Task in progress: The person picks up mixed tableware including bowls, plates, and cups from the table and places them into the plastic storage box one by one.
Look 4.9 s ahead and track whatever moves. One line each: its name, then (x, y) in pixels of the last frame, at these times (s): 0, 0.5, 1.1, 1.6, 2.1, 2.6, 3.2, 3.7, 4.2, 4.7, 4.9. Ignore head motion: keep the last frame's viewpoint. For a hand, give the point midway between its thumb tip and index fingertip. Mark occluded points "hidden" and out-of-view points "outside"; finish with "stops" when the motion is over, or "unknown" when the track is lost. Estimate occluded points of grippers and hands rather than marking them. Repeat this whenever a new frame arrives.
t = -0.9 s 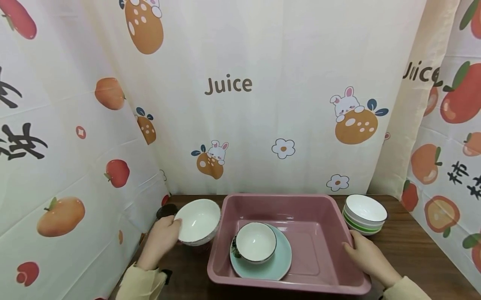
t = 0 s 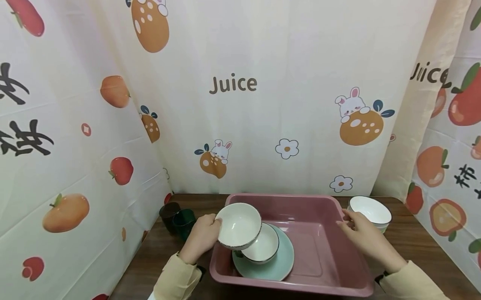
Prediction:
cream ceramic bowl with speckled rim: (238, 226) (245, 227) (247, 228) (247, 229) (247, 222) (252, 221) (253, 232) (256, 236) stops
left hand: (221, 224) (227, 223) (229, 222) (230, 222) (225, 216) (217, 233) (222, 248) stops
right hand: (338, 220) (293, 204) (260, 217) (261, 220) (263, 215) (268, 216) (269, 225) stops

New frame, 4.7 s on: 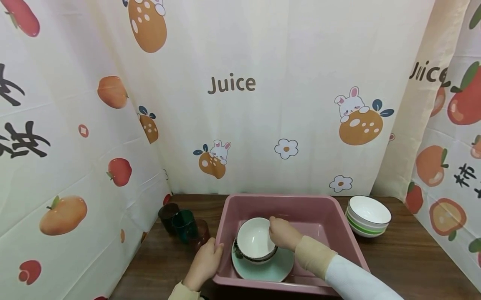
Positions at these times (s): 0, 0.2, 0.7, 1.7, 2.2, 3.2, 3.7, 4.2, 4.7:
white bowl with dark rim: (370, 212) (370, 212) (370, 212) (370, 212) (370, 212) (370, 210) (370, 209) (364, 197) (342, 193)
right hand: (272, 226) (272, 225) (270, 228) (342, 183) (380, 197) unknown

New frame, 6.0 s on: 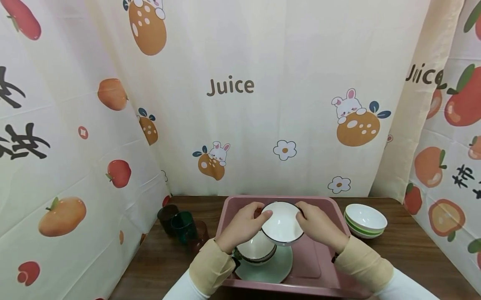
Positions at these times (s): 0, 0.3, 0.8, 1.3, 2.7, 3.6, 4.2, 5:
white bowl with dark rim: (283, 223) (280, 227) (278, 229) (270, 223) (256, 236) stops
left hand: (268, 211) (269, 219) (265, 223) (256, 215) (248, 224) (246, 225) (249, 227) (244, 224)
right hand: (297, 213) (294, 218) (292, 218) (299, 215) (346, 241) stops

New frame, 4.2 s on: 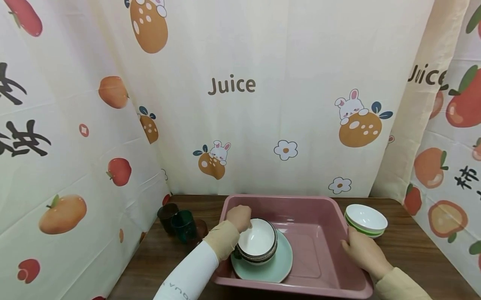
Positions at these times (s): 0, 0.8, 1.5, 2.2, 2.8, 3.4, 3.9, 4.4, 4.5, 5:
left hand: (250, 225) (246, 222) (224, 222) (222, 234) stops
right hand: (346, 241) (347, 240) (346, 238) (346, 239) (356, 215) (384, 205) (384, 222) (389, 227) (389, 227) (391, 222)

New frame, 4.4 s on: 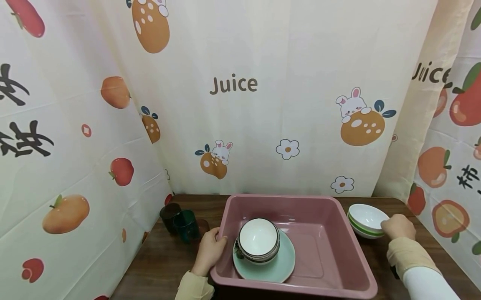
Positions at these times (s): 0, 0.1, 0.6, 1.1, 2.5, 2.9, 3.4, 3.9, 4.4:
plain white plastic bowl: (368, 217) (368, 218) (368, 217) (369, 206) (316, 209) (308, 215) (303, 219) (298, 223) (293, 227)
left hand: (225, 235) (225, 235) (224, 235) (224, 235) (226, 235) (224, 222) (235, 206) (265, 208) (281, 222)
right hand: (393, 228) (394, 228) (395, 223) (393, 211) (336, 209) (325, 212) (320, 216) (314, 218) (308, 222)

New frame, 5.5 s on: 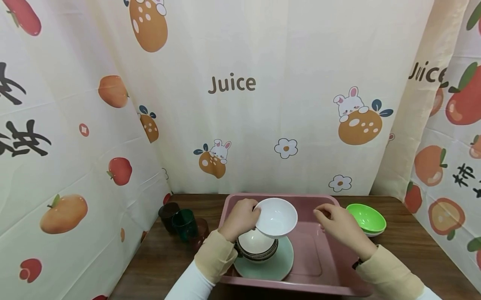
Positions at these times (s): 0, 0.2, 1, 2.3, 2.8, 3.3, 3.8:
plain white plastic bowl: (275, 217) (266, 213) (256, 225) (256, 234) stops
left hand: (261, 213) (253, 209) (245, 216) (246, 220) (246, 222) (246, 226) (234, 212)
right hand: (315, 213) (328, 218) (346, 236) stops

